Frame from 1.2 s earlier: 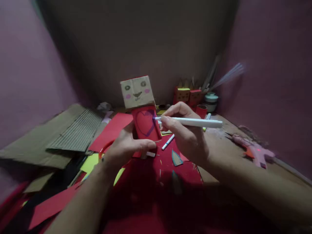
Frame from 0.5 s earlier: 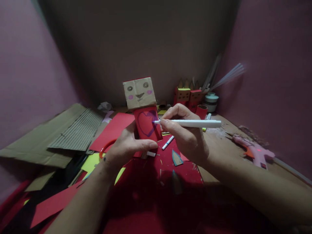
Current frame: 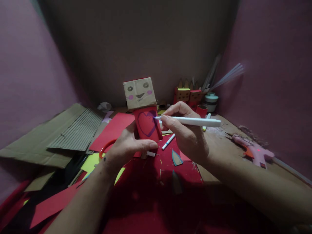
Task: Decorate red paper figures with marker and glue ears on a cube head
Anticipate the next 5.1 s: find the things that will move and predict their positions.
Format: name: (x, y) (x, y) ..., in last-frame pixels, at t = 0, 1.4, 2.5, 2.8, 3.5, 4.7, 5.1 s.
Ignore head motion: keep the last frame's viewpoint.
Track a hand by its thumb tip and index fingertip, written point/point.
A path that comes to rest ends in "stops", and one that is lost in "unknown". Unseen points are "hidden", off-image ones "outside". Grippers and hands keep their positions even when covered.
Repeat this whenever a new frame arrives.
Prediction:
left hand: (159, 143)/(156, 127) (161, 144)/(157, 131) (160, 144)/(156, 127) (160, 144)/(158, 126) (161, 143)/(157, 127) (159, 139)/(158, 133) (165, 138)/(164, 136)

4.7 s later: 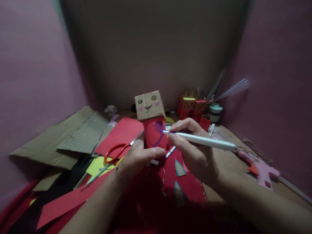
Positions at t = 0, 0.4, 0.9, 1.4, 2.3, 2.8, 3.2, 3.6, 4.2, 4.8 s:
red paper figure with cardboard cube head: (153, 121) (155, 123) (158, 127) stops
white marker with purple tip: (198, 139) (196, 137) (200, 149) (199, 151) (197, 152) (197, 150) (197, 150) (197, 152) stops
left hand: (166, 150)/(165, 144) (171, 150)/(169, 147) (177, 146)/(176, 141) (176, 148)/(174, 142) (178, 152)/(173, 139) (177, 150)/(174, 139) (178, 150)/(174, 135) (177, 151)/(173, 143) (177, 151)/(172, 144) (178, 153)/(173, 140)
right hand: (168, 134)/(172, 135) (170, 135)/(173, 137) (177, 143)/(178, 139) (175, 144)/(177, 144) (174, 146)/(175, 147) (175, 143)/(176, 143) (175, 143)/(176, 142) (175, 147)/(176, 147) (174, 148)/(175, 149) (174, 149)/(174, 149)

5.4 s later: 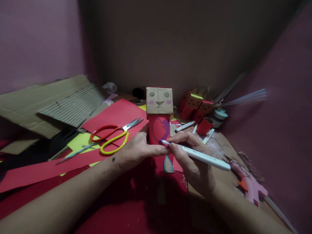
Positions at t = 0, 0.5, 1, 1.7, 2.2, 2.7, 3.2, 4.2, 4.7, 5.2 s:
white marker with purple tip: (195, 154) (196, 153) (198, 152) (198, 151) (199, 149) (198, 151) (202, 146) (198, 152) stops
left hand: (172, 149)/(170, 138) (173, 148)/(170, 137) (173, 148)/(171, 137) (173, 150)/(171, 133) (173, 151)/(170, 132) (175, 150)/(172, 134) (174, 152)/(171, 131) (173, 153)/(171, 129) (176, 153)/(172, 134) (175, 153)/(171, 132)
right hand: (168, 145)/(169, 147) (171, 142)/(171, 142) (171, 141)/(172, 142) (173, 140)/(173, 140) (175, 137)/(175, 136) (173, 140)/(173, 141) (179, 133)/(179, 135) (173, 140)/(174, 139) (171, 144)/(172, 144) (171, 143)/(173, 143)

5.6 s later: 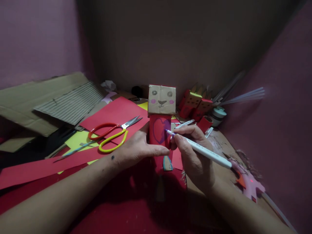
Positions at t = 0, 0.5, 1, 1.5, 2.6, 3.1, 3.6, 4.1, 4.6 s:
left hand: (173, 149)/(171, 129) (174, 149)/(169, 136) (172, 148)/(170, 127) (170, 148)/(168, 127) (173, 150)/(168, 129) (174, 149)/(169, 129) (172, 151)/(171, 129) stops
right hand: (173, 136)/(174, 136) (171, 141)/(171, 143) (171, 141)/(172, 143) (168, 143)/(169, 148) (169, 141)/(171, 147) (169, 141)/(171, 146) (169, 140)/(170, 142) (168, 145)/(170, 150) (169, 142)/(169, 144)

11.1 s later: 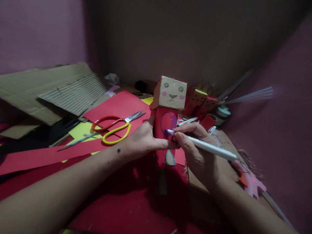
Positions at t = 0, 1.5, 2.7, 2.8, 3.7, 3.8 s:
white marker with purple tip: (201, 144) (202, 145) (204, 143) (206, 142) stops
right hand: (175, 134)/(175, 136) (176, 132)/(176, 136) (179, 130)/(179, 132) (181, 128)/(181, 130) stops

